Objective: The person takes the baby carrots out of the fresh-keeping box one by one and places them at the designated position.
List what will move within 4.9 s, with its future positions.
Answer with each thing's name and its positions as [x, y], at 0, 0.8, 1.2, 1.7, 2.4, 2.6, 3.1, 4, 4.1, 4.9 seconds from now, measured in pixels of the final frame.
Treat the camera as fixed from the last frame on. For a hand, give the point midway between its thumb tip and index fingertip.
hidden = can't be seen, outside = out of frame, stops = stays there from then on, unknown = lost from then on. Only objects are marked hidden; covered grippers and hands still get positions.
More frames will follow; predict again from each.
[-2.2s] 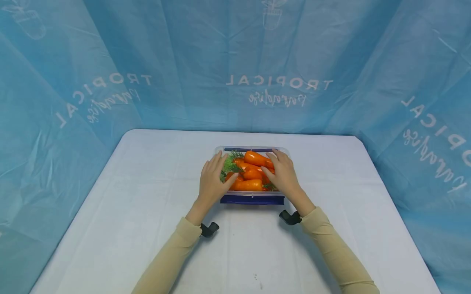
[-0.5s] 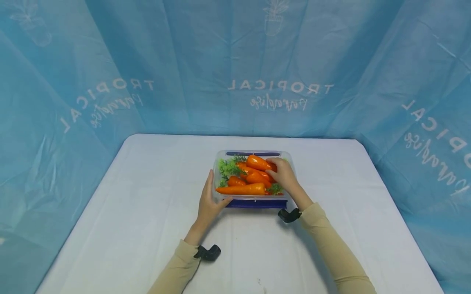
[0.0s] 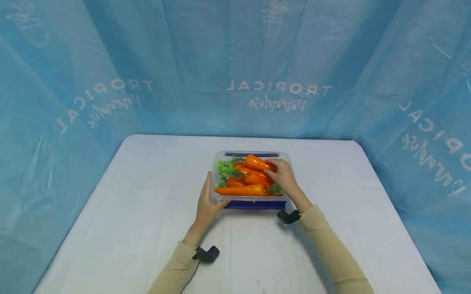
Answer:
orange carrot with green top: [261, 164] [266, 159] [274, 157] [286, 156] [301, 159] [304, 160] [308, 162] [304, 173] [304, 173] [300, 180]
right hand: [259, 165] [264, 161] [272, 159] [284, 158] [299, 162] [302, 163] [306, 165] [300, 175] [299, 176] [294, 182]

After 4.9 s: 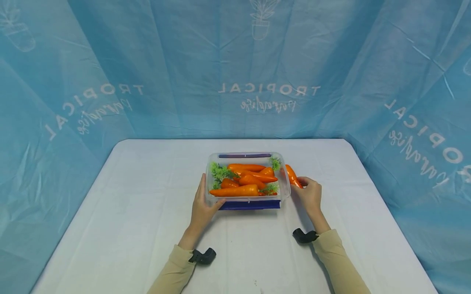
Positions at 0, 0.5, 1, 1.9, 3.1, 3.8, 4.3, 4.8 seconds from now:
right hand: [287, 181] [287, 184] [287, 184] [293, 173] [260, 174] [249, 181] [246, 185] [244, 190]

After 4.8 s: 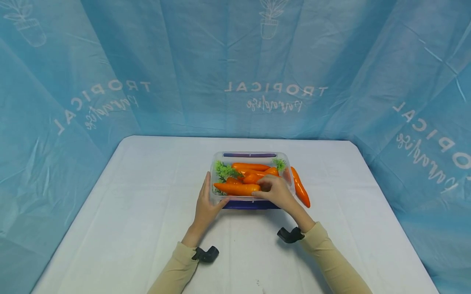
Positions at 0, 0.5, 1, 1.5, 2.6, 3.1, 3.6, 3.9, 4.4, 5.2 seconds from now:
long orange carrot with green top: [240, 189] [240, 189] [242, 186] [247, 177] [278, 160] [296, 159] [307, 164] [309, 169] [309, 174] [307, 177]
right hand: [248, 189] [249, 187] [251, 186] [258, 179] [287, 168] [304, 168] [314, 173] [315, 177] [312, 181] [309, 185]

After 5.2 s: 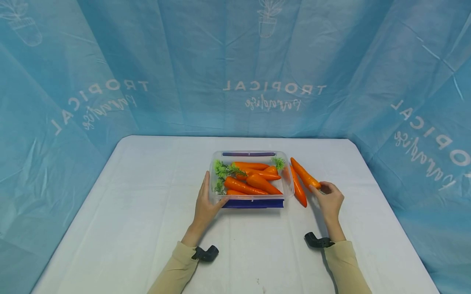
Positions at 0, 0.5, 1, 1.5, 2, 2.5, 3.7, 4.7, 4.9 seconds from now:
right hand: [309, 184] [305, 186] [301, 188] [303, 184] [305, 179] [300, 174] [276, 165] [256, 174] [256, 175]

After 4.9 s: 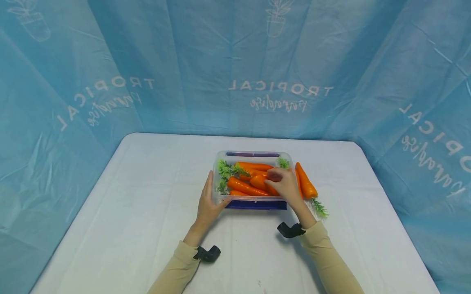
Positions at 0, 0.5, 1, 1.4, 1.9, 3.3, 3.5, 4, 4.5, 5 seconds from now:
orange carrot with green top: [264, 185] [264, 183] [265, 184] [264, 182] [266, 178] [277, 164] [284, 163] [298, 162] [309, 164] [314, 168]
right hand: [260, 176] [259, 181] [260, 182] [260, 183] [259, 178] [272, 164] [278, 163] [293, 162] [303, 163] [308, 167]

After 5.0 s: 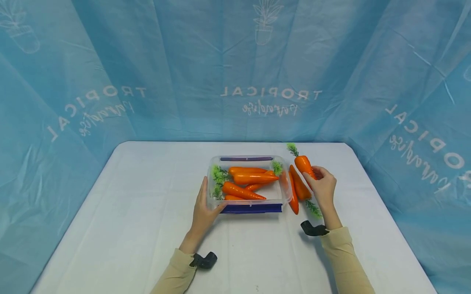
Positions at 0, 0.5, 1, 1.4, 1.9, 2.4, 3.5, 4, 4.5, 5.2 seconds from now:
orange carrot with green top: [307, 170] [309, 173] [308, 175] [308, 176] [308, 179] [308, 181] [312, 187] stops
right hand: [301, 169] [303, 172] [302, 175] [301, 176] [302, 179] [302, 180] [306, 175] [289, 165] [268, 162] [258, 168]

